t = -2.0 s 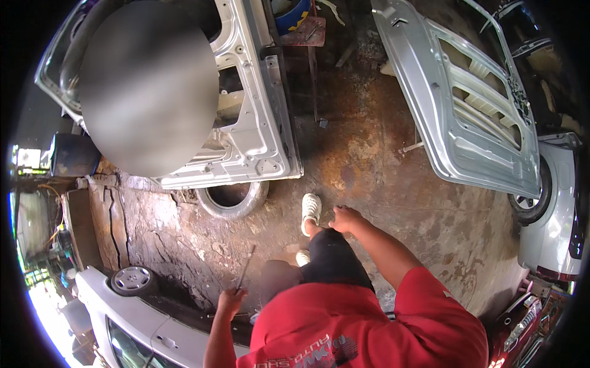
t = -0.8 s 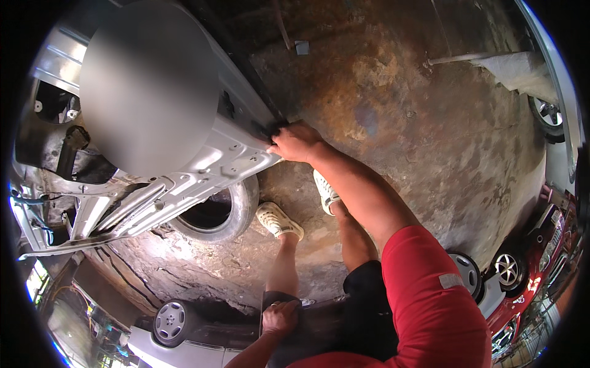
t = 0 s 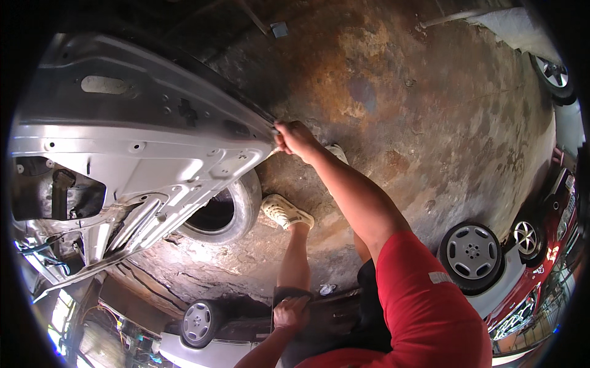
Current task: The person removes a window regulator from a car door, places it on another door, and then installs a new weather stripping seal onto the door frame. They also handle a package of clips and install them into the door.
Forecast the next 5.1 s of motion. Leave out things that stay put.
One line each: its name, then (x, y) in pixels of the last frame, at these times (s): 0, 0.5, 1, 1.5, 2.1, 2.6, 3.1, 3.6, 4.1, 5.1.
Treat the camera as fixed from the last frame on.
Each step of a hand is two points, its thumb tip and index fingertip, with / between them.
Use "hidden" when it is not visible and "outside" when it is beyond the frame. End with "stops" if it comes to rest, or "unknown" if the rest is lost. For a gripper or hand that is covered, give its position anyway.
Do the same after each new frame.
long metal pry tool: (273, 310) (269, 309) (270, 303) (272, 301) (291, 301) (307, 300) (302, 328) (315, 312) (338, 290) hidden
small black rubber plug: hidden (294, 144) (237, 133) (214, 148) (140, 161) hidden hidden hidden hidden hidden
left hand: (306, 306)/(307, 299) (304, 303)/(305, 297) (304, 300)/(305, 295) (306, 299)/(306, 293) (308, 293)/(307, 287) (289, 317)/(289, 310) (288, 336)/(287, 328) (289, 324)/(287, 317) (304, 302)/(299, 293) unknown
right hand: (273, 126)/(274, 141) (293, 146)/(286, 144) (228, 136)/(220, 128) (204, 162)/(198, 123) (135, 178)/(136, 100) (377, 212)/(378, 210) (384, 230)/(385, 229) (416, 267)/(416, 262) (494, 261)/(491, 255) (544, 223)/(542, 222)

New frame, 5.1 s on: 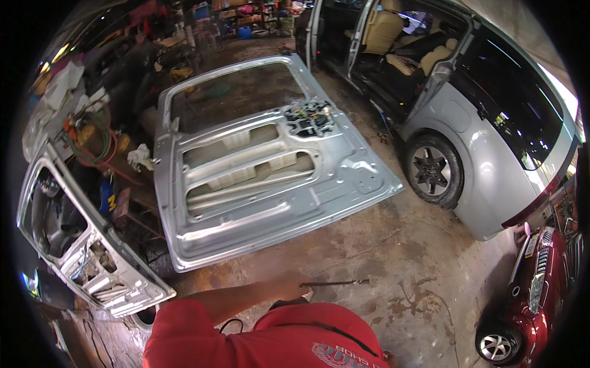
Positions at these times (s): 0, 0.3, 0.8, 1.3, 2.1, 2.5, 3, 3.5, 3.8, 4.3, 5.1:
long metal pry tool: (334, 283) (373, 210) (298, 140) (282, 148) (307, 147) stops
small black rubber plug: hidden hidden (459, 246) (439, 188) (382, 165) (376, 175) (375, 177) (376, 178) (377, 177) hidden hidden
left hand: (310, 292)/(311, 289) (344, 221)/(344, 217) (297, 160)/(293, 162) (283, 166)/(278, 166) (322, 180)/(306, 174) (360, 224)/(341, 224) (349, 219)/(342, 240) (352, 215)/(351, 227) (354, 213)/(357, 225) (356, 212)/(355, 222) (351, 228)/(348, 240)
right hand: (378, 351)/(378, 351) (408, 323)/(408, 323) (455, 246)/(455, 245) (437, 192)/(437, 191) (383, 166)/(380, 166) (379, 176)/(375, 175) (377, 178)/(373, 177) (377, 181)/(376, 179) (376, 180)/(375, 178) (373, 179)/(375, 183) (372, 189)/(370, 192)

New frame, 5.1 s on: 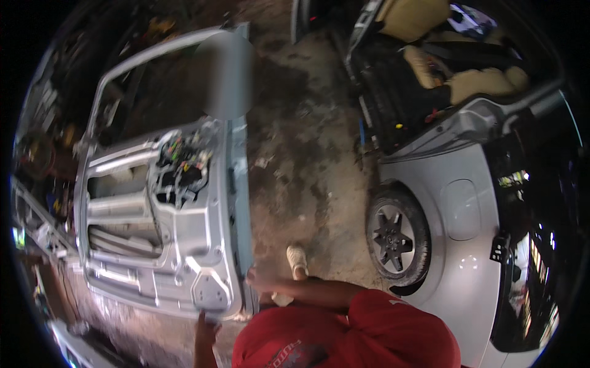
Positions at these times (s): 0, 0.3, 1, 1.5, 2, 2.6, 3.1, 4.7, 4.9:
left hand: (200, 310)/(206, 311) (212, 333)/(217, 330) outside outside/(196, 365) (154, 359)/(158, 359) (100, 336)/(101, 337) (94, 312)/(96, 312) (28, 187)/(24, 185) (28, 181)/(24, 180)
right hand: (247, 277)/(251, 275) (290, 275)/(292, 270) (291, 316)/(297, 312) (203, 330)/(204, 321) (121, 312)/(120, 303) (105, 300)/(108, 293) (82, 269)/(85, 262) (74, 215)/(78, 211) (76, 207)/(80, 202)

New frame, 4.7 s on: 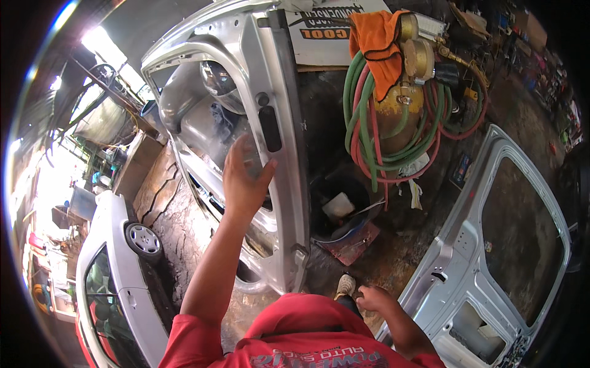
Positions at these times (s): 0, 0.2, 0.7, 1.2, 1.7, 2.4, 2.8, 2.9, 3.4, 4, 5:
round black rubber stopper: (263, 99) (263, 99) (263, 99) (263, 99) (263, 99) hidden hidden hidden (277, 104) (283, 105) (315, 296)
left hand: (269, 167)/(249, 141) (277, 150)/(251, 123) (280, 134)/(256, 117) (267, 115)/(237, 86) (272, 107)/(237, 63) (295, 96)/(239, 60) (290, 92)/(236, 52) (291, 95)/(238, 53) (294, 98)/(246, 58) (261, 105)/(247, 82) (306, 298)/(318, 285)
right hand: (358, 299)/(362, 290) (370, 290)/(375, 281) (372, 290)/(377, 280) (374, 292)/(379, 283) (374, 292)/(379, 284) (275, 115)/(283, 80) (276, 82)/(307, 46) (280, 90)/(304, 53) (273, 111)/(289, 91) (279, 108)/(292, 97) (306, 303)/(313, 287)

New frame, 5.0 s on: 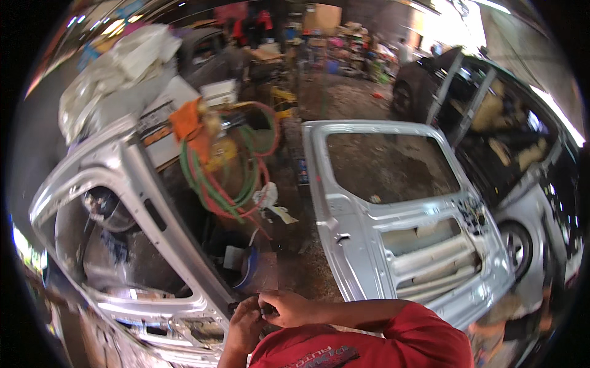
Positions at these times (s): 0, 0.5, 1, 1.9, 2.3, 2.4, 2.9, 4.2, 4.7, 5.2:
round black rubber stopper: (267, 310) outside outside (526, 332) (536, 302) (539, 287) (530, 247) (482, 200) (466, 165) (446, 150)
left hand: (263, 316)/(262, 302) (318, 365)/(320, 360) outside (526, 320)/(525, 318) (529, 284)/(527, 282) (528, 277)/(527, 275) (515, 254)/(513, 253) (497, 247)/(492, 246) (480, 204)/(476, 201) (457, 172)/(448, 169)
right hand: (267, 320)/(259, 305) outside/(326, 365) outside (525, 332)/(525, 330) (536, 302)/(535, 301) (538, 289)/(538, 288) (530, 249)/(529, 246) (483, 201)/(480, 200) (466, 166)/(464, 165) (447, 150)/(446, 150)

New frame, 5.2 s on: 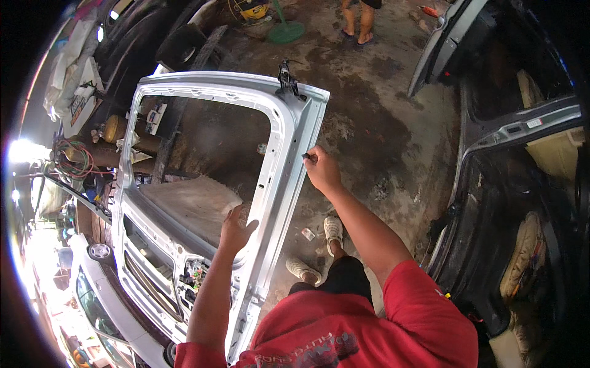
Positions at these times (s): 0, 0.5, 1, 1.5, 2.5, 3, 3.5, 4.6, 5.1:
round black rubber stopper: (308, 156) (300, 145) hidden hidden hidden hidden hidden hidden hidden
silver van front door: (447, 46) (447, 46) (447, 46) (447, 46) (447, 46) (447, 46) (447, 46) (477, 34) (519, 65)
left hand: (256, 223)/(242, 205) (292, 167)/(264, 146) (293, 162)/(267, 144) (294, 163)/(266, 142) (267, 214)/(255, 189) (320, 183)/(317, 155) (410, 23)/(399, 5) outside (537, 80)/(532, 77)
right hand: (305, 160)/(310, 156) (300, 147)/(303, 141) (295, 143)/(302, 143) (298, 149)/(303, 145) (386, 271)/(388, 269) (398, 292)/(399, 294) (433, 287)/(431, 291) (431, 274)/(428, 278) (387, 277)/(384, 280)

